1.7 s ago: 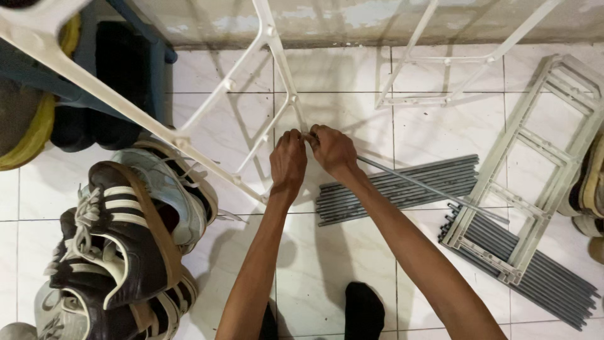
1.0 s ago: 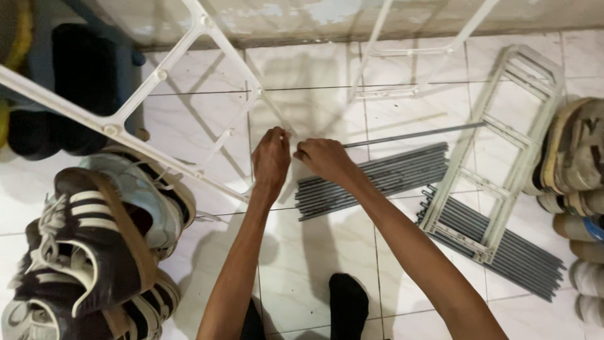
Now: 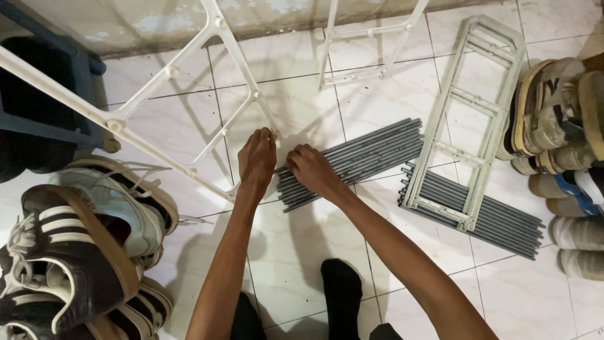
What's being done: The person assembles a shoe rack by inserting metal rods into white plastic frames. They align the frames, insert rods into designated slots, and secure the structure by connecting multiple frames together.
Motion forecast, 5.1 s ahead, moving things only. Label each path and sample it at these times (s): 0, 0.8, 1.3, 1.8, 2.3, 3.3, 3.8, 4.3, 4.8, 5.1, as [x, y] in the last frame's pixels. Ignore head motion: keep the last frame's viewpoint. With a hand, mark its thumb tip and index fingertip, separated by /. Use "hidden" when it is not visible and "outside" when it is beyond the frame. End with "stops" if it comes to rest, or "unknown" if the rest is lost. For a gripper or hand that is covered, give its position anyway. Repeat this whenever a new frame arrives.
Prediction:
white plastic ladder frame: [172, 74] [240, 75] [257, 70] [253, 88] [261, 109] [292, 132] [295, 135] [302, 135] [305, 132] [306, 133]
left hand: [272, 136]/[270, 139] [309, 159]/[306, 159] [323, 179]/[319, 176] [260, 161]/[247, 150] [240, 160]/[221, 135] [268, 165]/[256, 150] [280, 170]/[266, 155] [283, 171]/[270, 156] [287, 170]/[273, 156] [288, 168]/[276, 155]
right hand: [289, 163]/[289, 160] [321, 128]/[323, 109] [321, 117]/[308, 122] [315, 124]/[306, 135] [315, 137]/[309, 150] [386, 132]/[407, 115] [381, 132]/[402, 119] [383, 137]/[404, 128] [387, 138]/[409, 129] [387, 141]/[410, 133]

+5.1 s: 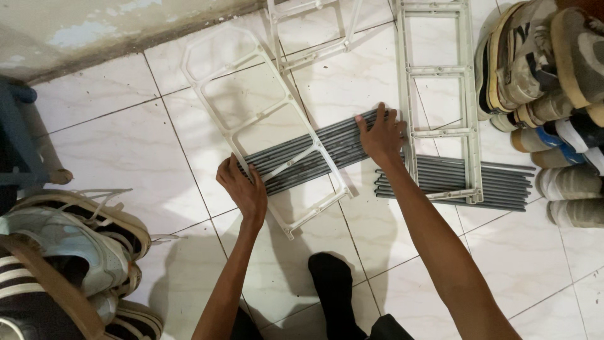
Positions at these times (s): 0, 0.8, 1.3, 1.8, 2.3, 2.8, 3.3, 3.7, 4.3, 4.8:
white plastic ladder frame: [265, 123] [264, 124] [263, 123] [262, 125] [261, 126] [260, 127] [258, 123] [240, 122] [200, 118] [196, 114]
bundle of grey metal rods: [318, 152] [318, 152] [318, 151] [315, 152] [313, 153] [312, 151] [308, 153] [289, 155] [245, 160] [238, 159]
left hand: [252, 166]/[235, 153] [252, 166]/[235, 155] [253, 167]/[236, 156] [248, 167]/[232, 156] [245, 168]/[230, 156] [249, 183]/[232, 166] [243, 179]/[231, 164] [218, 179]/[205, 161] [164, 178]/[156, 162] [155, 172]/[149, 162]
right hand: [358, 118]/[382, 105] [360, 118]/[383, 105] [358, 119]/[383, 105] [357, 121]/[384, 109] [366, 115]/[386, 102] [366, 117]/[380, 95] [359, 114]/[371, 94] [342, 120]/[356, 98] [299, 126]/[316, 102] [294, 128]/[310, 104]

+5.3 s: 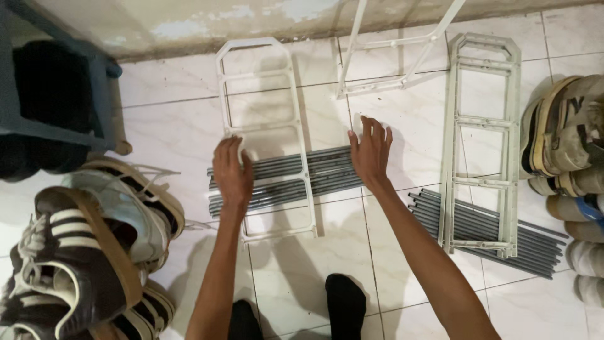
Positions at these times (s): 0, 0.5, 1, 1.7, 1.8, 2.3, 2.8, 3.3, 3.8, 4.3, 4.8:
white plastic ladder frame: [398, 33] [398, 33] outside outside outside [333, 86] [230, 158] [237, 183] [239, 183] [225, 168] [225, 168]
left hand: [242, 153]/[239, 140] [335, 121]/[332, 109] [348, 105]/[345, 99] [330, 132]/[328, 127] [322, 141]/[320, 134] [254, 191]/[252, 175] [229, 207]/[222, 199] [240, 208]/[231, 207] [244, 204]/[235, 199] [227, 213]/[220, 171] [233, 234]/[229, 170]
right hand: [351, 134]/[362, 118] [409, 107]/[412, 108] [412, 100]/[415, 101] [410, 131]/[410, 134] [404, 136]/[406, 140] [340, 187]/[345, 190] [315, 217]/[320, 218] [318, 229]/[330, 234] [315, 195]/[324, 192] [352, 153]/[378, 139] [351, 155]/[369, 143]

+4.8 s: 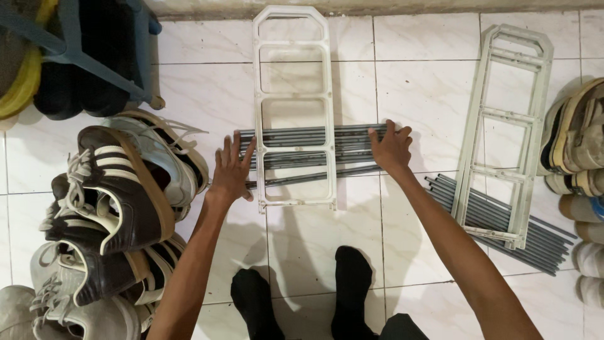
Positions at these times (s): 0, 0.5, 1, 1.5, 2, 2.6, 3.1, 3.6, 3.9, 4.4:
white plastic ladder frame: [293, 98] [293, 98] [293, 98] [293, 98] [293, 98] [293, 98] [293, 98] [264, 107] [256, 108] [257, 129]
bundle of grey metal rods: [314, 152] [318, 157] [320, 158] [323, 157] [313, 153] [295, 156] [282, 160] [288, 168] stops
left hand: [251, 200]/[252, 138] [256, 197]/[251, 138] [261, 189]/[257, 139] [263, 187]/[255, 136] [258, 181]/[251, 134] [229, 172]/[231, 134] [246, 146]/[243, 127] [238, 152]/[235, 130] [226, 152]/[222, 128] [315, 137]/[307, 119]
right hand: [370, 131]/[387, 122] [372, 145]/[392, 132] [373, 149]/[386, 130] [385, 151]/[400, 132] [367, 145]/[376, 130] [346, 144]/[356, 130] [340, 147]/[351, 129] [298, 166]/[304, 139] [288, 165]/[295, 136] [340, 154]/[346, 138]

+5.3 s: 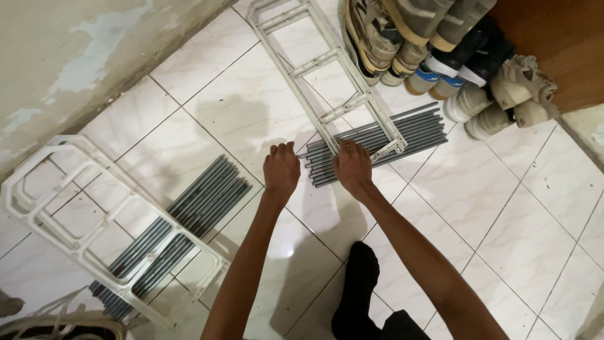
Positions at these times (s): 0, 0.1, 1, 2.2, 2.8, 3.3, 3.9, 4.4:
greyish-white plastic ladder frame: [319, 71] [319, 71] [304, 77] [228, 113] [224, 119] stops
greyish-white plastic ladder frame: [316, 74] [316, 74] [316, 74] [316, 74] [300, 79] [294, 83] [287, 82] [285, 79]
left hand: [296, 159]/[291, 147] [305, 159]/[300, 144] [294, 154]/[288, 151] [203, 196]/[203, 196] [194, 190]/[194, 187] [284, 169]/[269, 160] [266, 170]/[258, 159] [262, 160]/[253, 153]
right hand: [335, 157]/[342, 145] [338, 160]/[344, 146] [296, 175]/[299, 160] [271, 181]/[273, 157] [291, 158]/[291, 144] [356, 139]/[351, 130] [345, 150]/[344, 139] [346, 184]/[340, 137]

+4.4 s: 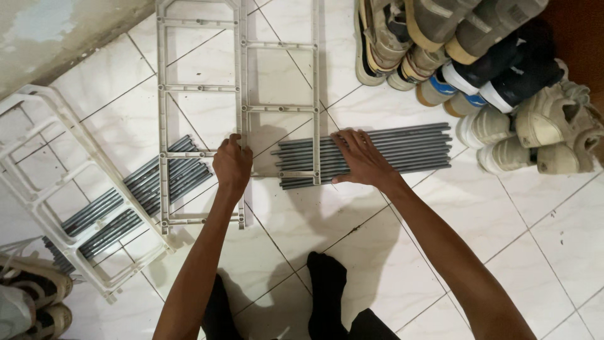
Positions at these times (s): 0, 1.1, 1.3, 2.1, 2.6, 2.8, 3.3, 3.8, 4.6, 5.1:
greyish-white plastic ladder frame: [280, 61] [290, 66] [290, 63] [293, 67] [296, 72] [296, 69] [294, 62] [293, 63] [302, 78] [297, 85]
bundle of grey metal rods: [363, 155] [379, 167] [382, 169] [380, 180] stops
single grey metal rod: hidden hidden hidden [381, 135] [373, 113] [370, 105] [365, 77] [385, 112] [382, 65] [371, 56]
left hand: [246, 148]/[238, 139] [266, 141]/[257, 134] [266, 143]/[257, 135] [272, 154]/[263, 132] [267, 172]/[274, 167] [264, 179]/[272, 170] [270, 159]/[269, 154] [270, 157]/[272, 152] [250, 173]/[249, 143] [246, 183]/[247, 162]
right hand: [333, 187]/[334, 134] [345, 181]/[343, 161] [348, 183]/[345, 166] [354, 163]/[334, 160] [322, 157]/[306, 151] [315, 155]/[301, 151] [291, 143]/[299, 136] [310, 137]/[311, 131] [317, 115]/[318, 121] [315, 110]/[317, 115]

